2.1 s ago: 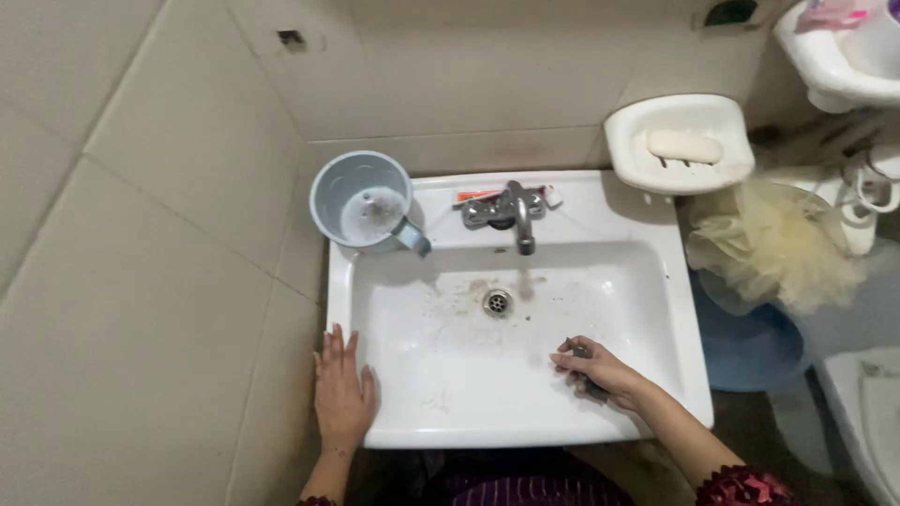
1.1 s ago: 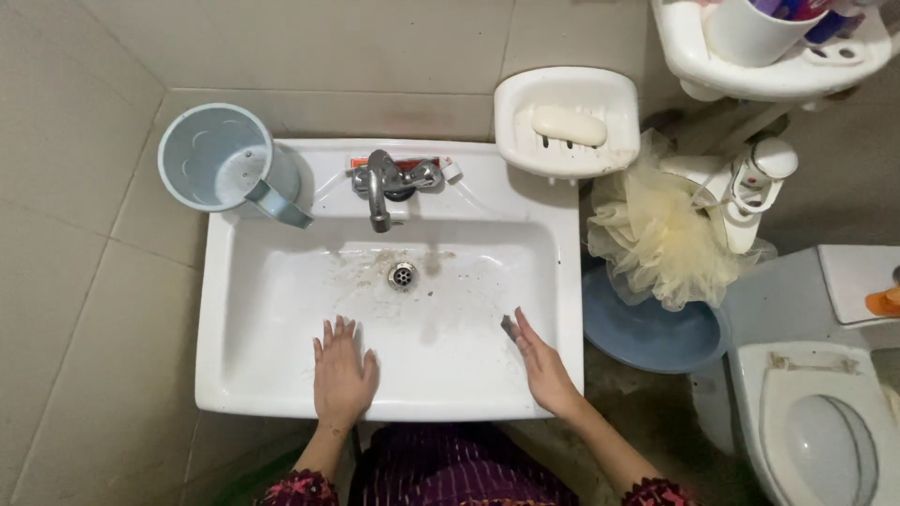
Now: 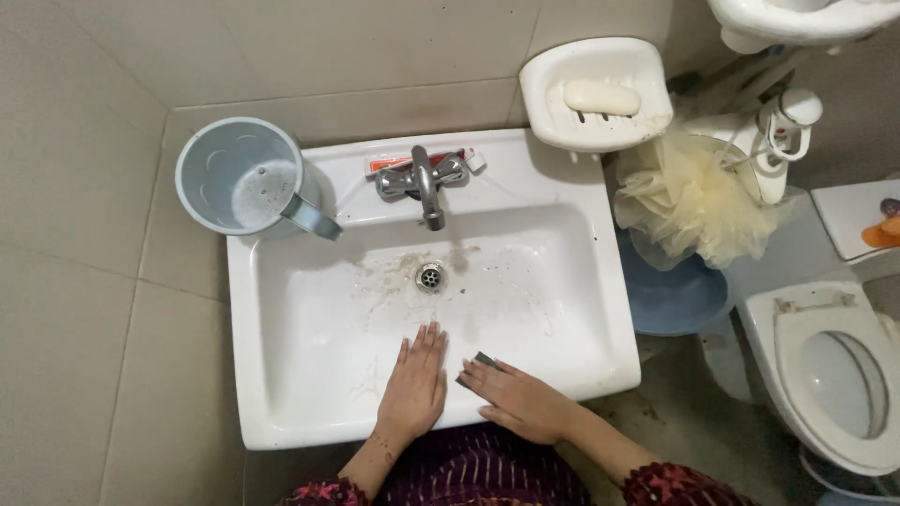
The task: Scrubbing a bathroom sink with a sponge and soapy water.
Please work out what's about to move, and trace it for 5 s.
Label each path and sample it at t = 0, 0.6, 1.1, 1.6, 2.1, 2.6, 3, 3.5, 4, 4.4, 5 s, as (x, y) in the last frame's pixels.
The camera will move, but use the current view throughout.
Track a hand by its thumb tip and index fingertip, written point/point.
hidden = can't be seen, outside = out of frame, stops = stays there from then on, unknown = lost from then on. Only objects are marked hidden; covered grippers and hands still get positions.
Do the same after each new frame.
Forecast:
dark green scouring pad: (480, 370) (483, 350) (550, 363) (542, 330) (542, 365) (589, 341) (579, 300) (588, 340) (588, 317) (583, 260) (577, 284)
left hand: (441, 372)/(439, 332) (440, 374)/(441, 337) (446, 376)/(447, 341) (449, 376)/(443, 335) (484, 392)/(476, 345) (510, 417)/(511, 362) (511, 420)/(509, 362) (507, 415)/(506, 359) (509, 416)/(502, 358) (518, 407)/(499, 354) (521, 401)/(498, 349)
right hand: (482, 411)/(465, 373) (477, 389)/(469, 351) (548, 395)/(535, 358) (528, 364)/(533, 322) (536, 398)/(527, 361) (580, 382)/(580, 340) (566, 341)/(574, 301) (580, 377)/(575, 340) (594, 351)/(577, 323) (590, 292)/(574, 270) (591, 316)/(574, 285)

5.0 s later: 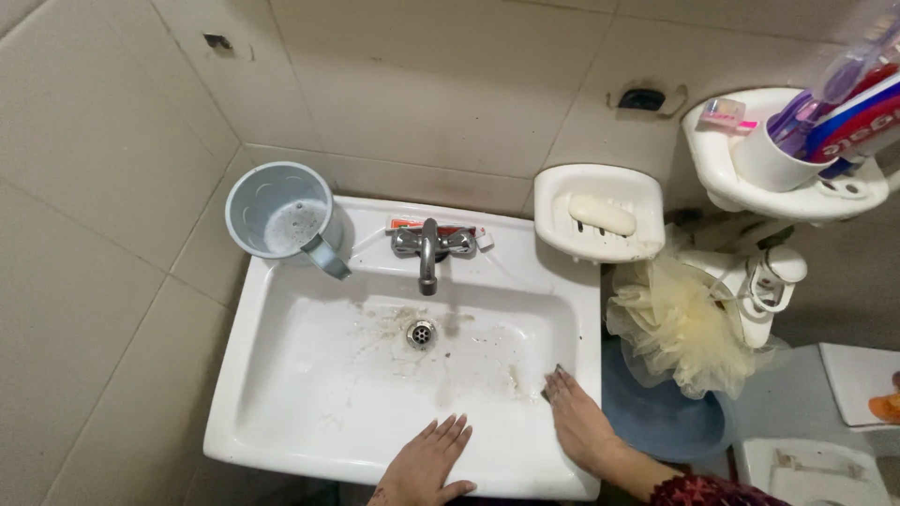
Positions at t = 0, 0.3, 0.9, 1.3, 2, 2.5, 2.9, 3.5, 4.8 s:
dark green scouring pad: (555, 382) (552, 419) (559, 327) (554, 334) (550, 390) (556, 325) (555, 328) (507, 290) (471, 273)
left hand: (474, 485)/(465, 427) (480, 490)/(468, 423) (477, 488)/(466, 424) (478, 485)/(467, 420) (478, 487)/(465, 419) (478, 491)/(466, 420) (478, 489)/(465, 420) (469, 481)/(466, 423) (457, 468)/(464, 421)
right hand: (562, 418)/(553, 383) (567, 457)/(544, 423) (562, 357)/(553, 346) (554, 362)/(558, 359) (552, 421)/(549, 408) (554, 363)/(551, 345) (558, 363)/(555, 352) (537, 311)/(495, 303) (491, 319)/(457, 285)

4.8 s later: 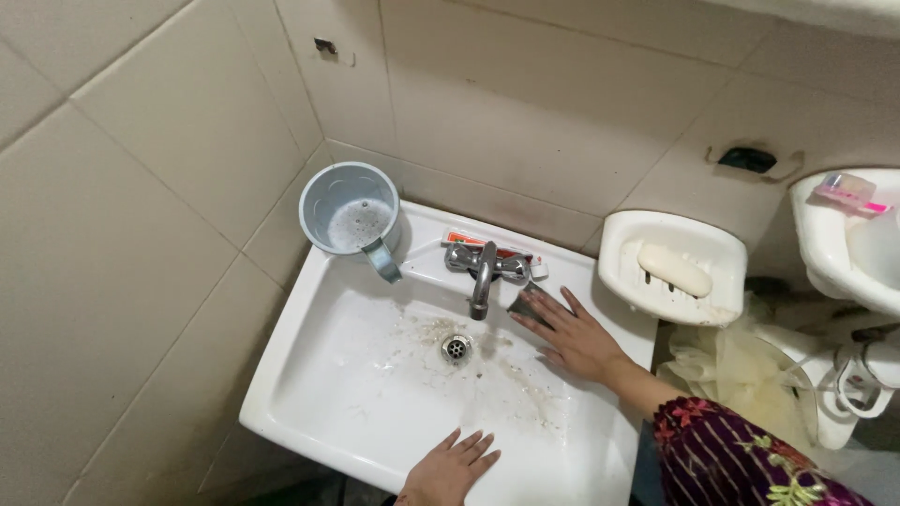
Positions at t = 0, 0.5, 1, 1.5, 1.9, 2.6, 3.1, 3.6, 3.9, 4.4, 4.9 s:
dark green scouring pad: (530, 304) (535, 306) (592, 345) (590, 402) (589, 359) (518, 325) (566, 339) (609, 365) (590, 356) (548, 354) (497, 316)
left hand: (481, 499)/(495, 451) outside/(496, 450) outside/(494, 451) outside/(495, 451) outside/(493, 452) (483, 484)/(501, 451) (482, 498)/(494, 448) (494, 503)/(499, 451) (488, 497)/(498, 451) (491, 485)/(496, 452) (482, 475)/(495, 450)
right hand: (543, 354)/(514, 313) (544, 354)/(517, 315) (603, 412)/(585, 346) (581, 470)/(586, 411) (581, 425)/(584, 364) (530, 384)/(515, 328) (553, 398)/(556, 341) (586, 437)/(605, 373) (579, 419)/(592, 360) (548, 394)/(551, 349) (510, 362)/(503, 321)

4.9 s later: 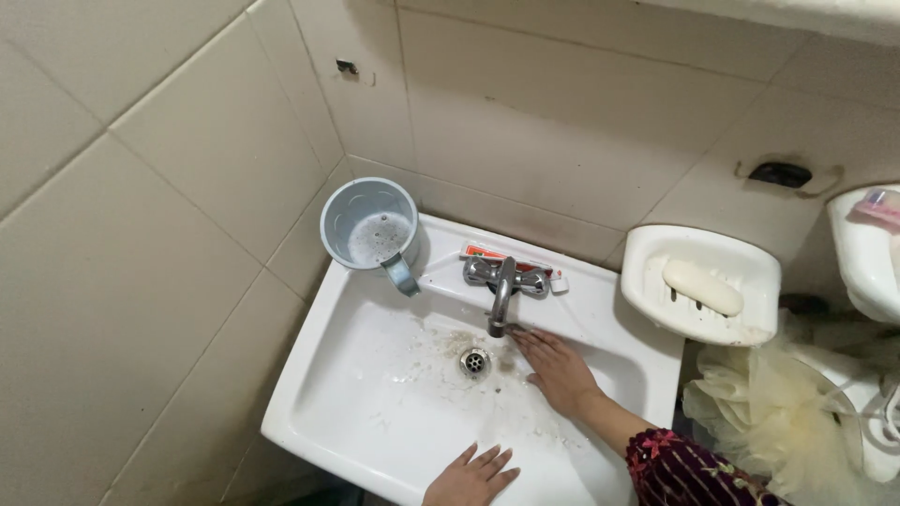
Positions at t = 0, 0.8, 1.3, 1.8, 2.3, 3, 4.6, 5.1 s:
dark green scouring pad: (515, 332) (587, 340) (581, 337) (516, 312) (463, 311) (493, 327) (440, 302) (472, 307)
right hand: (528, 379)/(521, 337) (599, 404)/(585, 350) (591, 405)/(582, 348) (537, 375)/(514, 324) (501, 355)/(470, 316) (527, 357)/(497, 330) (483, 322)/(447, 305) (517, 335)/(479, 317)

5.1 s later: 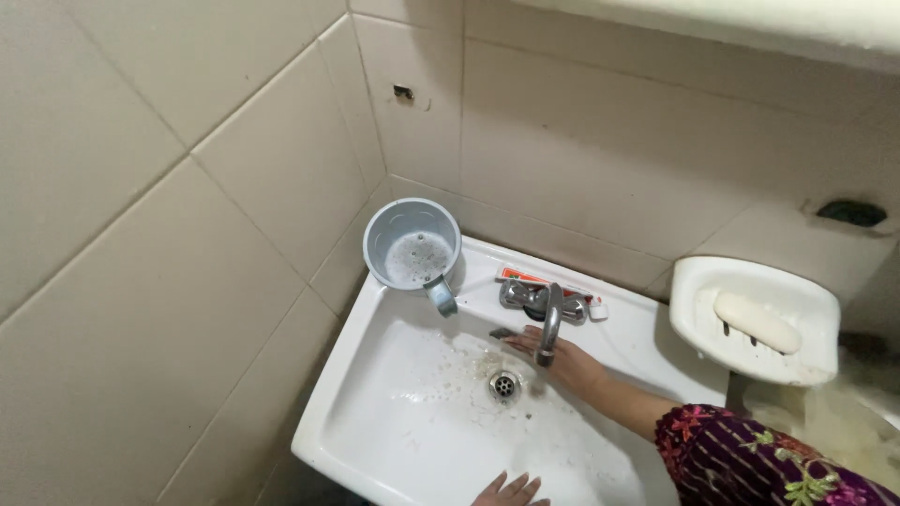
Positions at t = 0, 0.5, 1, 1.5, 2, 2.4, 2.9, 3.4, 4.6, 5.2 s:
dark green scouring pad: (503, 335) (563, 361) (625, 377) (614, 356) (638, 350) (684, 382) (701, 423) (673, 473) (637, 468) (633, 459)
right hand: (548, 365)/(511, 345) (615, 408)/(583, 373) (656, 437)/(626, 389) (583, 423)/(599, 359) (601, 401)/(622, 342) (656, 425)/(670, 370) (685, 479)/(687, 427) outside/(667, 484) (627, 501)/(629, 465) (627, 490)/(624, 456)

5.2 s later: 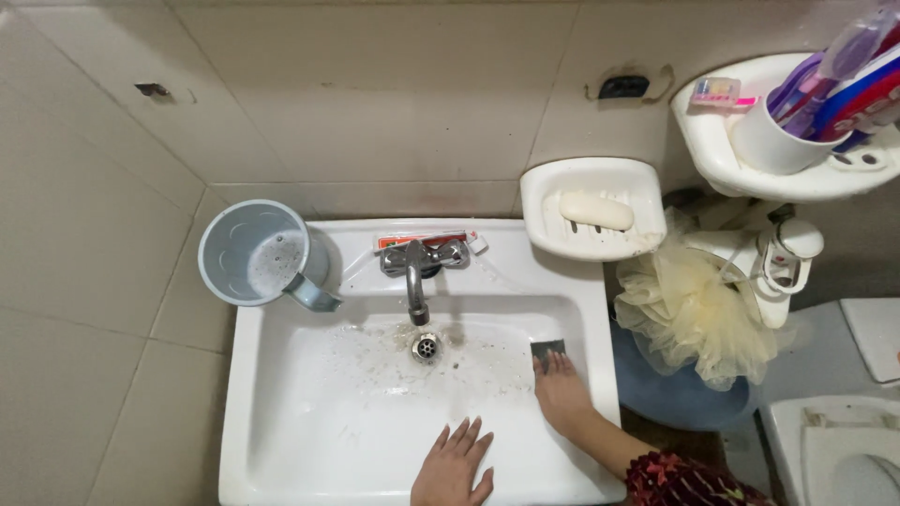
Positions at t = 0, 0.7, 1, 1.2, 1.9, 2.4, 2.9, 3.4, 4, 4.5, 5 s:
dark green scouring pad: (548, 354) (564, 438) (557, 427) (549, 413) (525, 347) (534, 389) (538, 438) (522, 377) (520, 383) (527, 447) (516, 390)
right hand: (550, 383)/(542, 355) (559, 467)/(561, 469) (550, 454)/(549, 446) (553, 438)/(539, 409) (537, 371)/(516, 341) (547, 414)/(525, 383) (552, 463)/(528, 434) (539, 403)/(512, 371) (542, 415)/(510, 379) (549, 471)/(515, 444) (538, 417)/(504, 385)

